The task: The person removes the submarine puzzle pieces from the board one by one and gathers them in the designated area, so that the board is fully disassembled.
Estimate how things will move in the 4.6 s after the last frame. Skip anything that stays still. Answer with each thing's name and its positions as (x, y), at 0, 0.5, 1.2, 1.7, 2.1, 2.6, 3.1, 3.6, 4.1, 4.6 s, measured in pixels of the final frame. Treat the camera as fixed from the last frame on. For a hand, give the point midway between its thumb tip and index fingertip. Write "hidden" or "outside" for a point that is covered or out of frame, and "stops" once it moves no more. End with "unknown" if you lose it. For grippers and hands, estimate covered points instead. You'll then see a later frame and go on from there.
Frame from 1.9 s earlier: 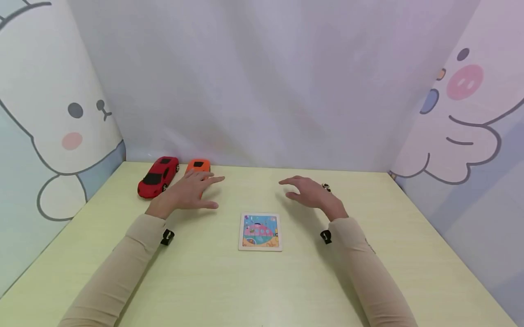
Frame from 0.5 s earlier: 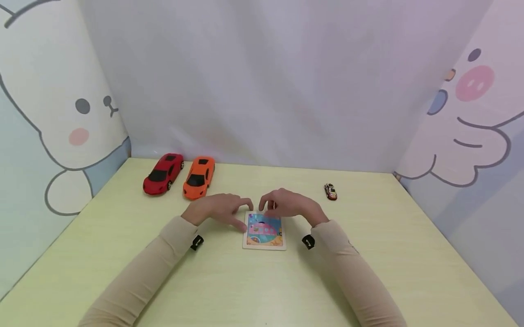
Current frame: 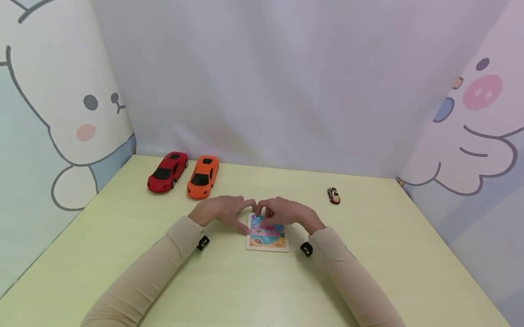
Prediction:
blue corner puzzle piece with small sea creature: (256, 220) (256, 220) (257, 219) (257, 220) (257, 219) (256, 218) (275, 209) (293, 210) (300, 215) (303, 217)
right hand: (259, 224) (261, 226) (260, 224) (260, 222) (261, 221) (259, 218) (277, 207) (296, 209) (305, 215) (307, 216)

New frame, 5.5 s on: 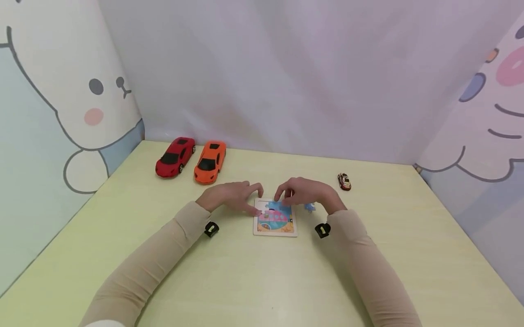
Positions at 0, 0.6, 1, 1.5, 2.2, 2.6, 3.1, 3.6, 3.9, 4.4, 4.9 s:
blue edge puzzle piece with dark spot: (274, 206) (274, 206) (275, 206) (274, 205) (274, 204) (273, 204) (276, 200) (293, 197) (303, 195) (320, 197) (326, 206)
right hand: (280, 205) (279, 207) (278, 208) (277, 209) (277, 208) (276, 204) (278, 201) (295, 196) (307, 194) (325, 195) (331, 203)

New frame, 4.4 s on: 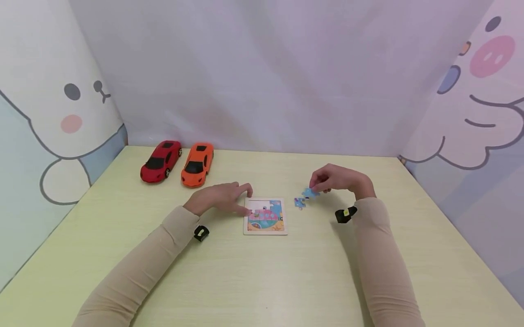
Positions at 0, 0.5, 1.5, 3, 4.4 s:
blue edge puzzle piece with dark spot: (309, 193) (316, 202) stops
right hand: (314, 192) (320, 199) (321, 199) (287, 199) (278, 205)

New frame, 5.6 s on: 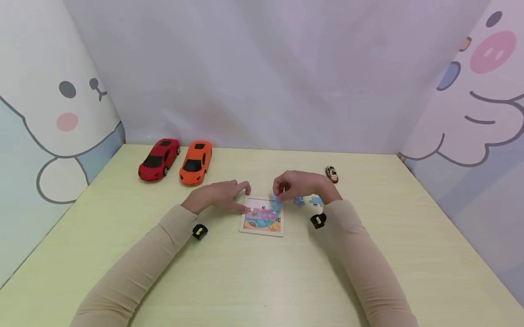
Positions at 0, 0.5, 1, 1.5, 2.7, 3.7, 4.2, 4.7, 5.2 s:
light blue corner puzzle piece: (275, 202) (299, 190) (326, 193) (336, 200) stops
right hand: (278, 201) (302, 188) (329, 191) (338, 198) (324, 189) (275, 188) (261, 204) (256, 215) (256, 215)

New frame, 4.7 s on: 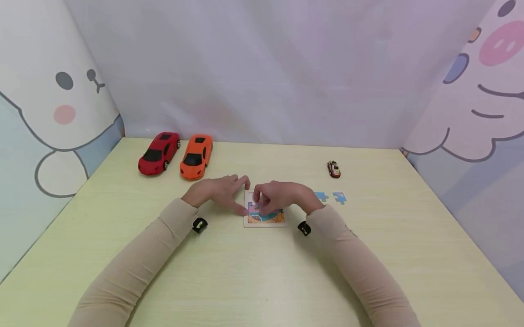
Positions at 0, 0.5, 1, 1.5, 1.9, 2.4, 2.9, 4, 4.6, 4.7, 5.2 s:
pink and blue submarine nose puzzle piece: (254, 206) (252, 206) (253, 204) (268, 196) (290, 190) (298, 200) (302, 211) stops
right hand: (258, 210) (257, 210) (256, 206) (272, 195) (294, 190) (305, 201) (307, 208) (287, 204) (270, 207) stops

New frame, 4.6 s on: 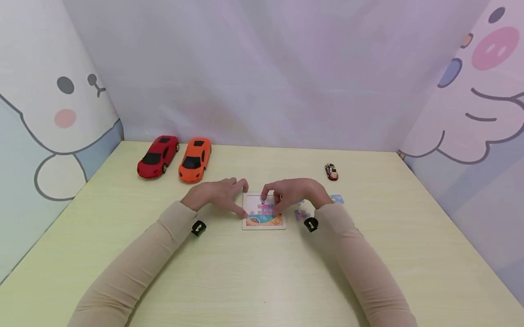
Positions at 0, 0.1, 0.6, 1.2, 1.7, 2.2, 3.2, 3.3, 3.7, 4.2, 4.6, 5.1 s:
pink submarine body puzzle piece: (264, 209) (264, 209) (264, 208) (265, 207) (266, 204) (274, 200) (307, 206) (310, 207) (318, 208) (322, 213) stops
right hand: (268, 209) (268, 210) (267, 211) (267, 209) (267, 204) (269, 199) (309, 201) (313, 202) (319, 203) (322, 208) (322, 206) (307, 201)

